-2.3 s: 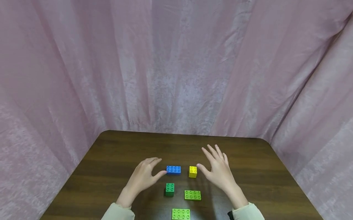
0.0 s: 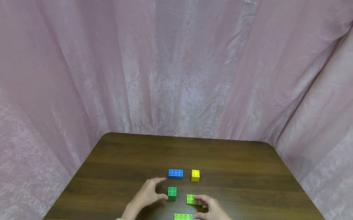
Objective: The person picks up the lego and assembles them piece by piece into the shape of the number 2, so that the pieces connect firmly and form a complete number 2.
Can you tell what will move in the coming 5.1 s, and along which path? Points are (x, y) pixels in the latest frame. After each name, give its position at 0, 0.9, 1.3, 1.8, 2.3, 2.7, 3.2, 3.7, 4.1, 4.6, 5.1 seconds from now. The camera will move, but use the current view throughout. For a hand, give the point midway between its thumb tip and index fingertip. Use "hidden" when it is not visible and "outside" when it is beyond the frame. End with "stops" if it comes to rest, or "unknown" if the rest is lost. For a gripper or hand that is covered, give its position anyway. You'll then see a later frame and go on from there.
dark green square brick: (172, 193) (172, 193) (172, 193) (172, 193) (172, 193) (172, 194) (171, 197) (175, 205) (176, 208) stops
left hand: (166, 188) (167, 191) (168, 192) (168, 192) (170, 194) (168, 194) (169, 198) (173, 207) (173, 210) stops
right hand: (192, 206) (187, 215) stops

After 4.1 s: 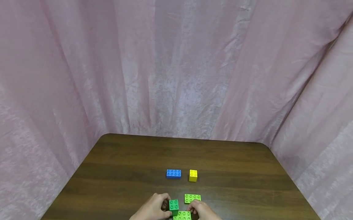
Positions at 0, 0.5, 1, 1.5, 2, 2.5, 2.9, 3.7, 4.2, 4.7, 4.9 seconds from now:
dark green square brick: (174, 207) (175, 207) (176, 208) (176, 208) (179, 210) stops
left hand: (171, 209) (172, 209) (173, 209) (173, 210) (176, 211) (176, 213) (176, 213) stops

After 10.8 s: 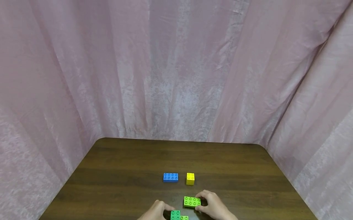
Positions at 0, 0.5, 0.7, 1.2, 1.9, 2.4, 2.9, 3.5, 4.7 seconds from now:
right hand: (192, 203) (192, 205) (192, 205) (193, 205) (193, 187) (179, 175) (171, 179) (171, 177) (170, 175)

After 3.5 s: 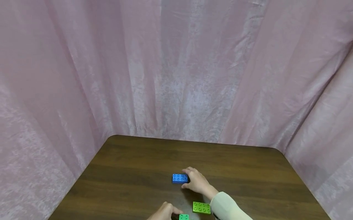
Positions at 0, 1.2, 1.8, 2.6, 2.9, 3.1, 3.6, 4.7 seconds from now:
blue rectangular brick: (180, 178) (179, 177) (184, 175) (192, 200) (192, 207) (191, 213) (189, 216) (189, 217)
right hand: (180, 178) (179, 177) (185, 175) (192, 200) (192, 207) (191, 211) (189, 217) (188, 218)

